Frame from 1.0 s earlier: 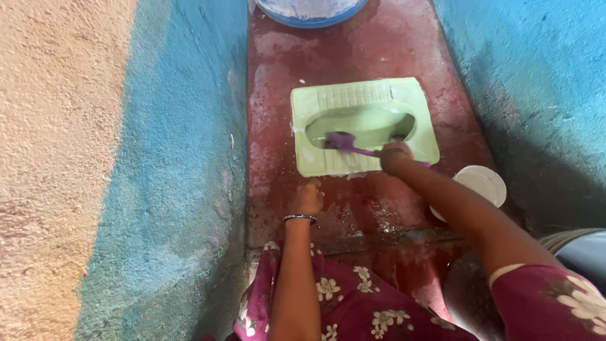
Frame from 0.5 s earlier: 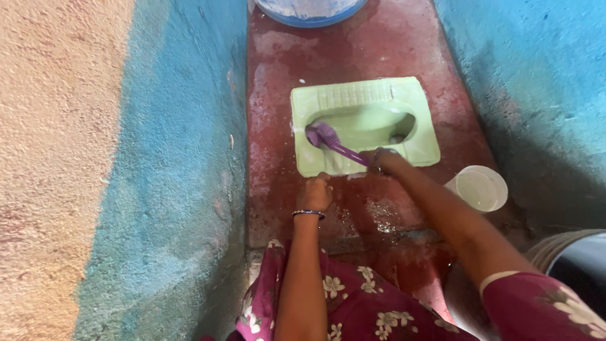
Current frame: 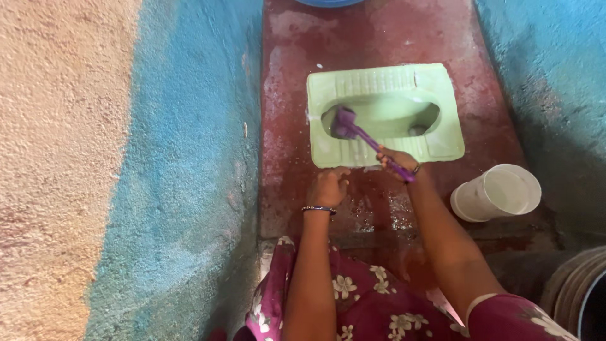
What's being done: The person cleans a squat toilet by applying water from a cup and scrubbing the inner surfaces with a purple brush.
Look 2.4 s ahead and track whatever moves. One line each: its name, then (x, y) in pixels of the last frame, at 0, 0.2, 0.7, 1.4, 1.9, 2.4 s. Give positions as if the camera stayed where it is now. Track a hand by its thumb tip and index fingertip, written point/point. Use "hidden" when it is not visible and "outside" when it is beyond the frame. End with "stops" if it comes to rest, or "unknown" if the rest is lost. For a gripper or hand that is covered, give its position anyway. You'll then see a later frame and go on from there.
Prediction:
purple toilet brush: (369, 141) (378, 139) (386, 138) (380, 141) (368, 147) (363, 144)
right hand: (379, 145)/(375, 149) (377, 147)/(376, 149) (385, 152)/(385, 149) (376, 155)/(382, 148) (390, 169)/(380, 149) (377, 165)/(369, 147)

